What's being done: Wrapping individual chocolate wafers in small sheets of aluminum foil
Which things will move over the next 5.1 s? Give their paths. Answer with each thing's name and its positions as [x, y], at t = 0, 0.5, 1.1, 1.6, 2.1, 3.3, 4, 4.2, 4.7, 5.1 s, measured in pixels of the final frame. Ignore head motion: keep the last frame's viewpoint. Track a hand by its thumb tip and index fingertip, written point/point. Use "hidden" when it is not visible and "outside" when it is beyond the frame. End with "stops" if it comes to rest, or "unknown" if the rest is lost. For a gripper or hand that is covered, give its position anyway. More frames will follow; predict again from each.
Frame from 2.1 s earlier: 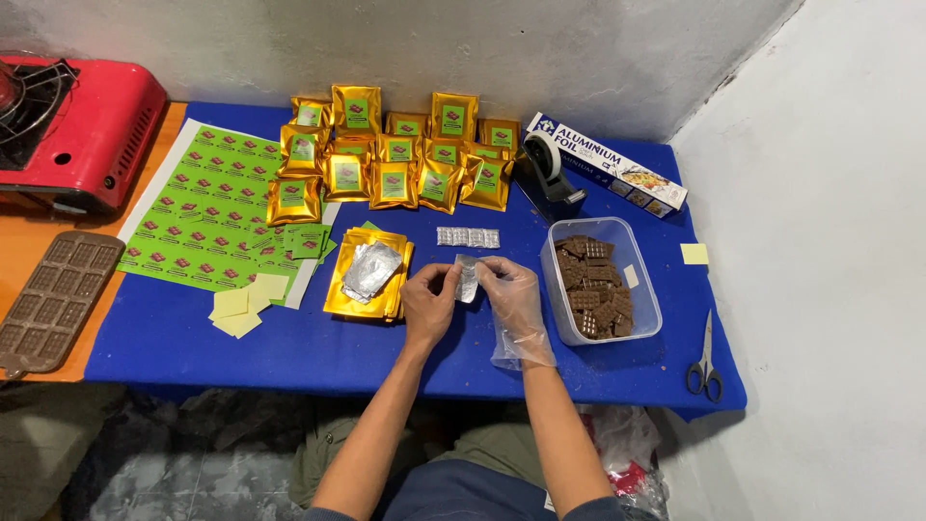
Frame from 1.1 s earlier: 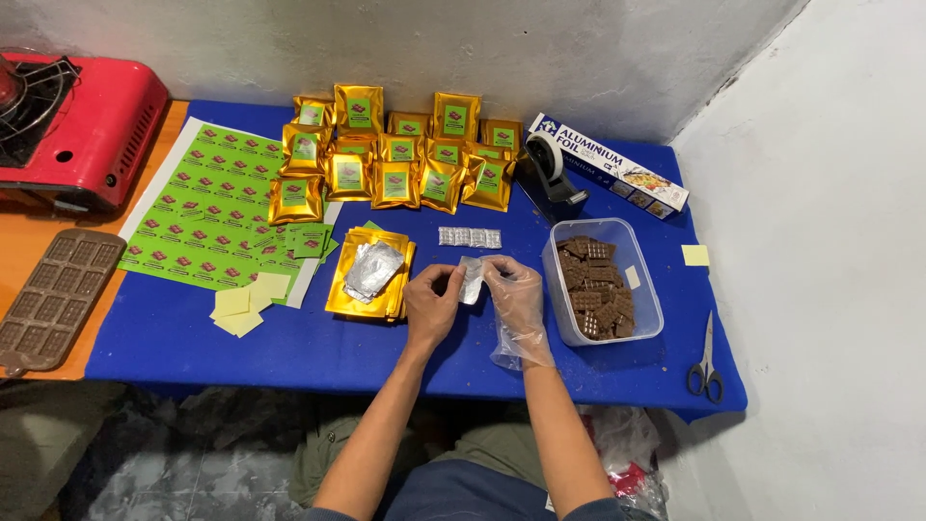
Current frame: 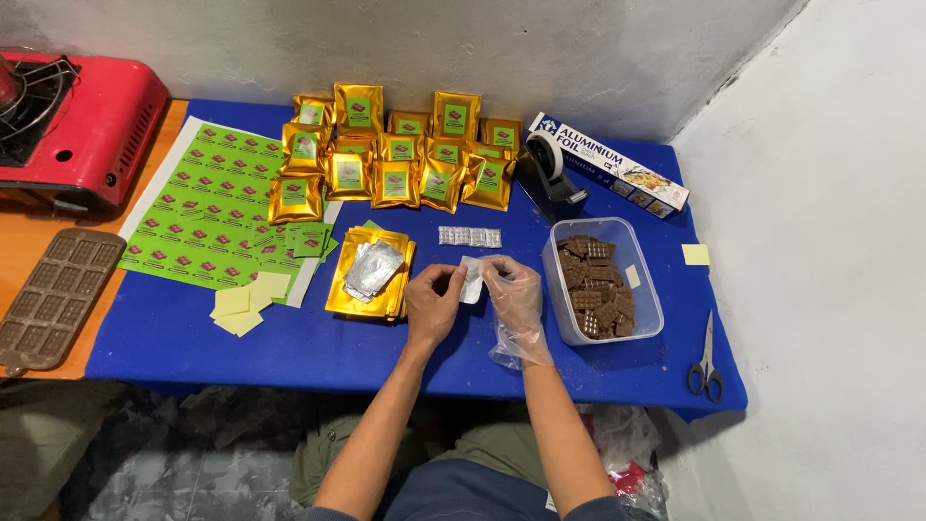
right hand: [481, 263]/[477, 268] [488, 261]/[482, 266] [477, 274]/[476, 276] [483, 269]/[478, 273] [474, 277]/[473, 279] [474, 277]/[475, 278] [470, 278]/[473, 281] stops

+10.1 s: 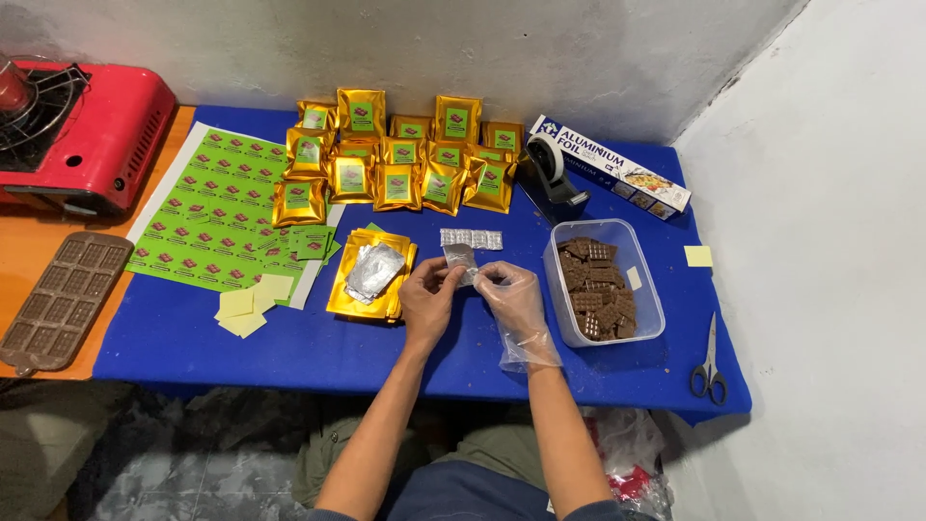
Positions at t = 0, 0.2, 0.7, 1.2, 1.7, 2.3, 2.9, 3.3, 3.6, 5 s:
left hand: [466, 266]/[456, 259] [468, 267]/[457, 258] [469, 268]/[457, 257] [461, 266]/[454, 257] [473, 272]/[456, 249] [464, 270]/[451, 245] [461, 268]/[444, 238] [468, 271]/[447, 236] stops

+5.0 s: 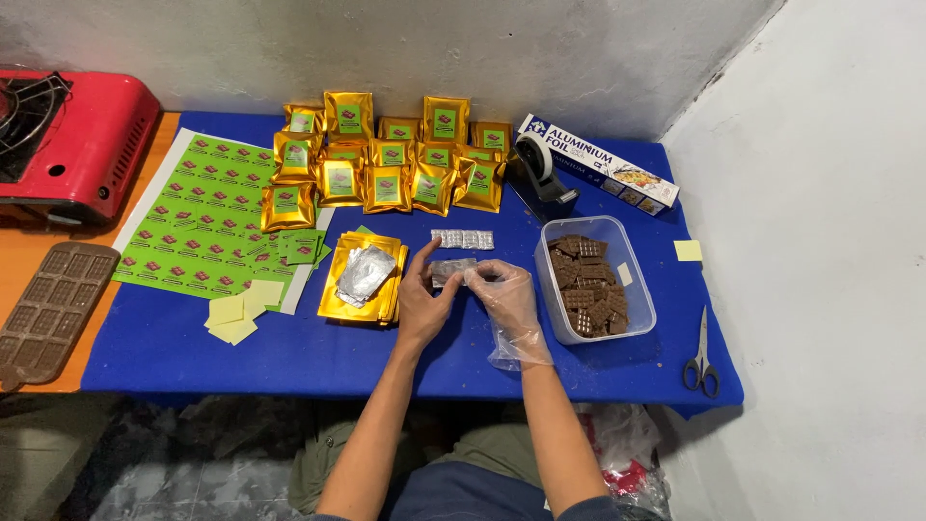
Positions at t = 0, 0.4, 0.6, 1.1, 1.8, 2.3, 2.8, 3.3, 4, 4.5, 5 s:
small aluminum foil sheet: [454, 272] [457, 273] [456, 274] [453, 267] [462, 267] [465, 270] [466, 277] stops
left hand: [461, 272]/[441, 232] [462, 277]/[442, 239] [467, 277]/[446, 235] [460, 273]/[427, 235] [460, 274]/[424, 231] [458, 275]/[434, 236] [465, 269]/[463, 272] [465, 271]/[463, 277] stops
right hand: [463, 274]/[468, 276] [472, 275]/[473, 274] [466, 275]/[469, 275] [473, 271]/[473, 273] [472, 272]/[473, 275] [479, 271]/[477, 275] [481, 271]/[476, 273] [473, 267]/[474, 273] [476, 271]/[478, 274] [471, 272]/[475, 274] [479, 256]/[476, 267]

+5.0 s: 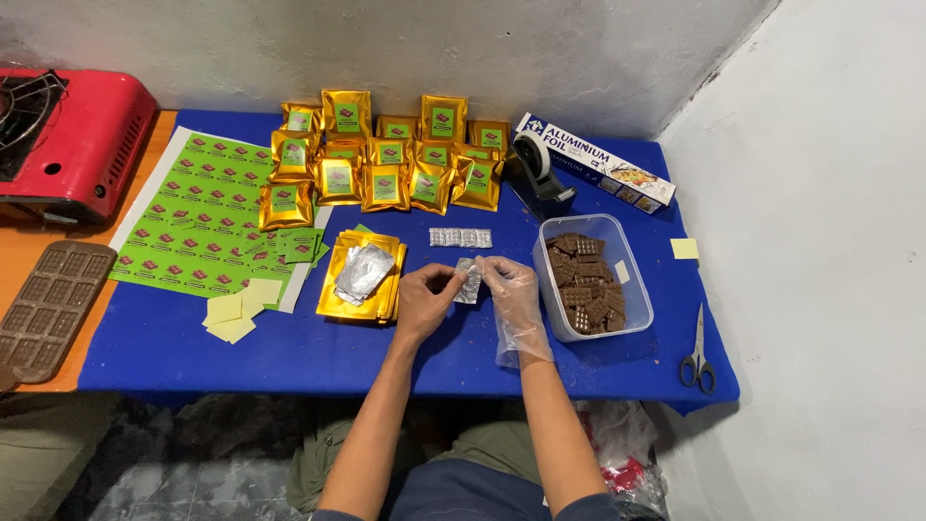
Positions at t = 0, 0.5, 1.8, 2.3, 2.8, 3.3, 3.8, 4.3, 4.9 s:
chocolate wafer: hidden hidden [593, 246] [474, 268] [458, 267] [465, 269] [464, 274] hidden hidden
left hand: [466, 272]/[463, 280] [455, 264]/[458, 266] [458, 266]/[454, 256] [458, 270]/[452, 255] [462, 272]/[458, 260] stops
right hand: [477, 255]/[474, 266] [537, 250]/[538, 249] [589, 243]/[593, 236] [478, 265]/[484, 257] [459, 269]/[468, 264] [464, 271]/[475, 254] [463, 270]/[473, 261] [464, 273]/[475, 265] [463, 278]/[469, 271]

